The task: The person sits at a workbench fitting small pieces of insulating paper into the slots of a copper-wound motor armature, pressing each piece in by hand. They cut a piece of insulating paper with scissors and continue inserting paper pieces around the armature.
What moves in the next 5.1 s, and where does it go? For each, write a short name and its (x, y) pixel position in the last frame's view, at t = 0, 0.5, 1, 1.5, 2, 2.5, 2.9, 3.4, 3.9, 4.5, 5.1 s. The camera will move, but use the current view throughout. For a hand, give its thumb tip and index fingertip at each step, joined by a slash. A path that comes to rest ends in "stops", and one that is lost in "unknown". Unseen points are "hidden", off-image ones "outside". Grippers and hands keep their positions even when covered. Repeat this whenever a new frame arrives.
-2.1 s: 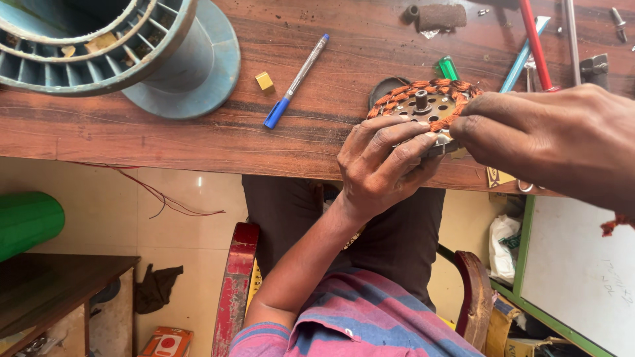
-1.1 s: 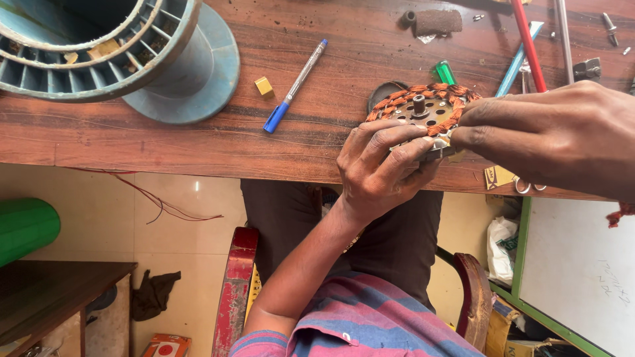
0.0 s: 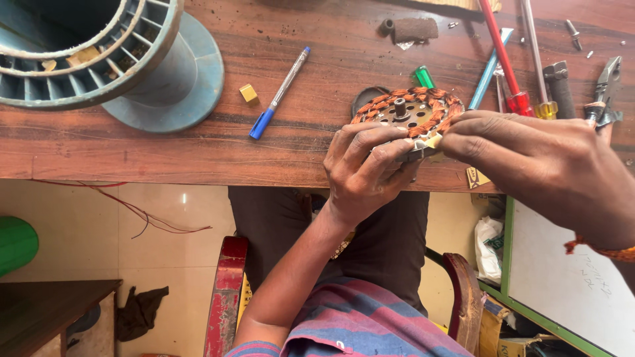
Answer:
copper-wound motor armature: (405, 118) (406, 118) (417, 116) (415, 118) stops
small yellow insulating paper piece: (433, 142) (431, 138) (433, 140) (426, 136) (423, 130) (422, 128) (437, 131) stops
left hand: (416, 152)/(409, 141) (418, 153)/(415, 140) (416, 157)/(428, 132) (406, 154)/(422, 131) (410, 149)/(414, 131) (412, 148)/(414, 128) (420, 155)/(412, 131) (416, 160)/(419, 135) stops
right hand: (480, 163)/(446, 137) (469, 153)/(446, 133) (492, 168)/(495, 154) (450, 161)/(446, 135) (441, 158)/(435, 127) (445, 158)/(433, 127) (452, 140)/(452, 111) (455, 140)/(456, 115) (454, 148)/(445, 111) (463, 142)/(447, 118) (455, 135)/(439, 112)

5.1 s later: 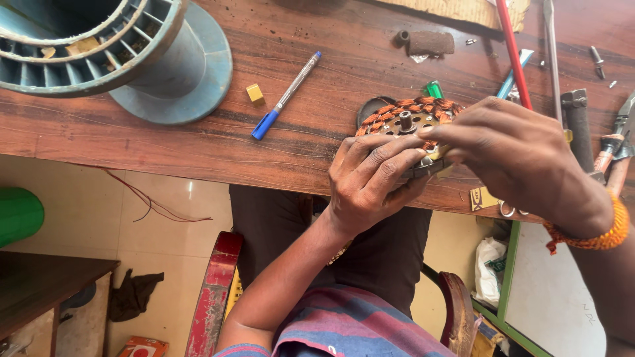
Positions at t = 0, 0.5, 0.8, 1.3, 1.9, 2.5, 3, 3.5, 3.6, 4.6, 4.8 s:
right hand: (452, 154)/(437, 129) (462, 154)/(468, 145) (462, 147)/(467, 142) (465, 139)/(469, 138) (462, 143)/(469, 140) (460, 142)/(468, 139) (463, 140)/(471, 139) (462, 140)/(470, 139) (461, 140)/(469, 140) (464, 158)/(458, 149) (464, 162)/(450, 146)

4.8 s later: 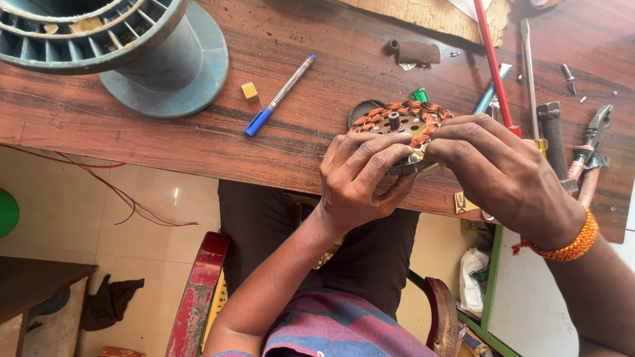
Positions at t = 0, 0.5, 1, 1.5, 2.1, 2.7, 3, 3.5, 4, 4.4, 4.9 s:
small yellow insulating paper piece: (424, 149) (423, 150) (419, 154) (461, 158) (455, 247) (443, 255) (426, 242) (450, 149) (441, 159) (490, 162) (450, 144)
left hand: (410, 167)/(407, 146) (412, 167)/(408, 148) (412, 170)/(407, 149) (414, 172)/(407, 156) (439, 253)/(435, 236) (432, 248)/(428, 243) (418, 250)/(411, 243) (400, 185)/(401, 156) (407, 164)/(401, 155) (409, 172)/(398, 162) (391, 160)/(380, 144)
right hand: (446, 161)/(433, 145) (443, 163)/(432, 144) (443, 170)/(428, 148) (480, 148)/(487, 152) (466, 243)/(475, 241) (438, 271)/(438, 239) (428, 248)/(425, 239) (452, 148)/(461, 143) (452, 159)/(457, 154) (492, 159)/(500, 155) (432, 150)/(443, 117)

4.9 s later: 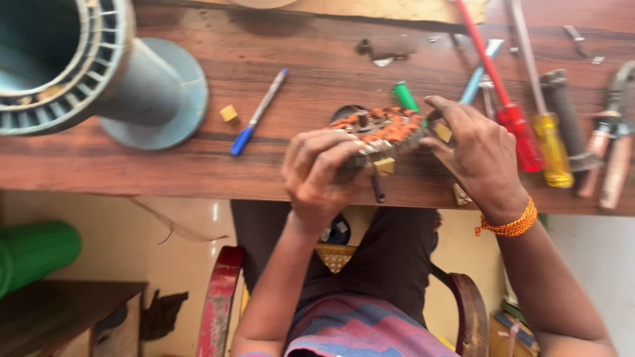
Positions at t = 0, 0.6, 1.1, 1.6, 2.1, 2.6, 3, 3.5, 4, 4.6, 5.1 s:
green-handled screwdriver: (408, 100) (418, 74) (517, 132) (486, 123) (473, 129) (473, 130) (474, 129) (478, 129) (475, 134) (476, 131) (475, 138)
left hand: (373, 157)/(354, 144) (376, 175)/(361, 158) (381, 177)/(367, 156) (381, 176)/(367, 156) (377, 174)/(363, 153) (377, 172)/(363, 151) (379, 172)/(366, 151) (378, 170)/(365, 150) (375, 167)/(362, 151) stops
right hand: (427, 139)/(433, 103) (434, 92)/(428, 55) (471, 150)/(497, 125) (433, 139)/(462, 115) (425, 144)/(452, 127) (423, 145)/(453, 124) (425, 141)/(455, 125) (430, 139)/(458, 119) (429, 146)/(454, 125) (433, 142)/(458, 121) (427, 148)/(452, 128)

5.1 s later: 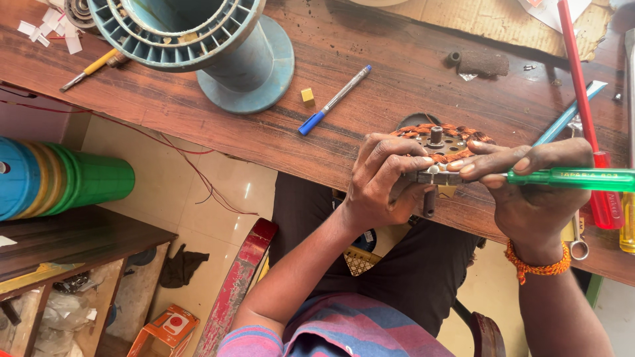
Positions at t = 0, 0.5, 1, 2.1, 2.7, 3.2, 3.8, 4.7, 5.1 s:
green-handled screwdriver: (551, 178) (550, 181) outside (559, 201) (582, 197) (567, 193) (543, 191) (559, 146) (539, 109)
right hand: (493, 175)/(527, 162) (487, 168)/(529, 154) (606, 197)/outside (498, 184)/(511, 178) (514, 183)/(543, 170) (499, 177)/(533, 172) (489, 176)/(506, 170) (560, 177)/(575, 159) (522, 171)/(523, 152)

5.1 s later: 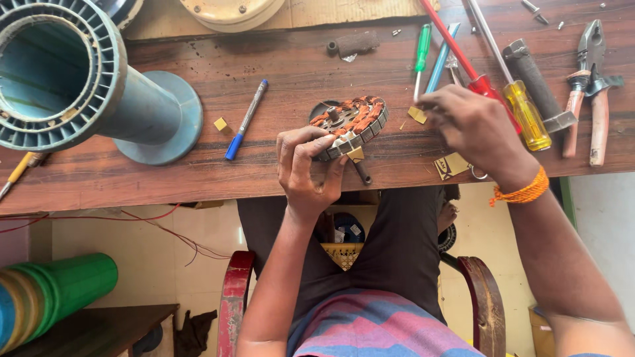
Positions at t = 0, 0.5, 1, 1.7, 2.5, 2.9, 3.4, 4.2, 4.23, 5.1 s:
small yellow insulating paper piece: (417, 115) (439, 111) (398, 203) (396, 175) (392, 130) (373, 134) (372, 134) (387, 154) (387, 157) (440, 112)
left hand: (345, 150)/(330, 138) (345, 143)/(331, 129) (341, 140)/(327, 125) (333, 151)/(316, 130) (370, 156)/(340, 127) (372, 152)/(350, 135) (374, 148)/(352, 134) (375, 165)/(379, 163) (376, 169)/(377, 167) (291, 143)/(287, 154)
right hand: (429, 115)/(422, 99) (444, 109)/(444, 99) (405, 202)/(403, 199) (368, 237)/(365, 228) (401, 129)/(410, 118) (386, 131)/(385, 125) (384, 135)/(383, 128) (408, 152)/(404, 140) (409, 159)/(404, 144) (445, 108)/(445, 114)

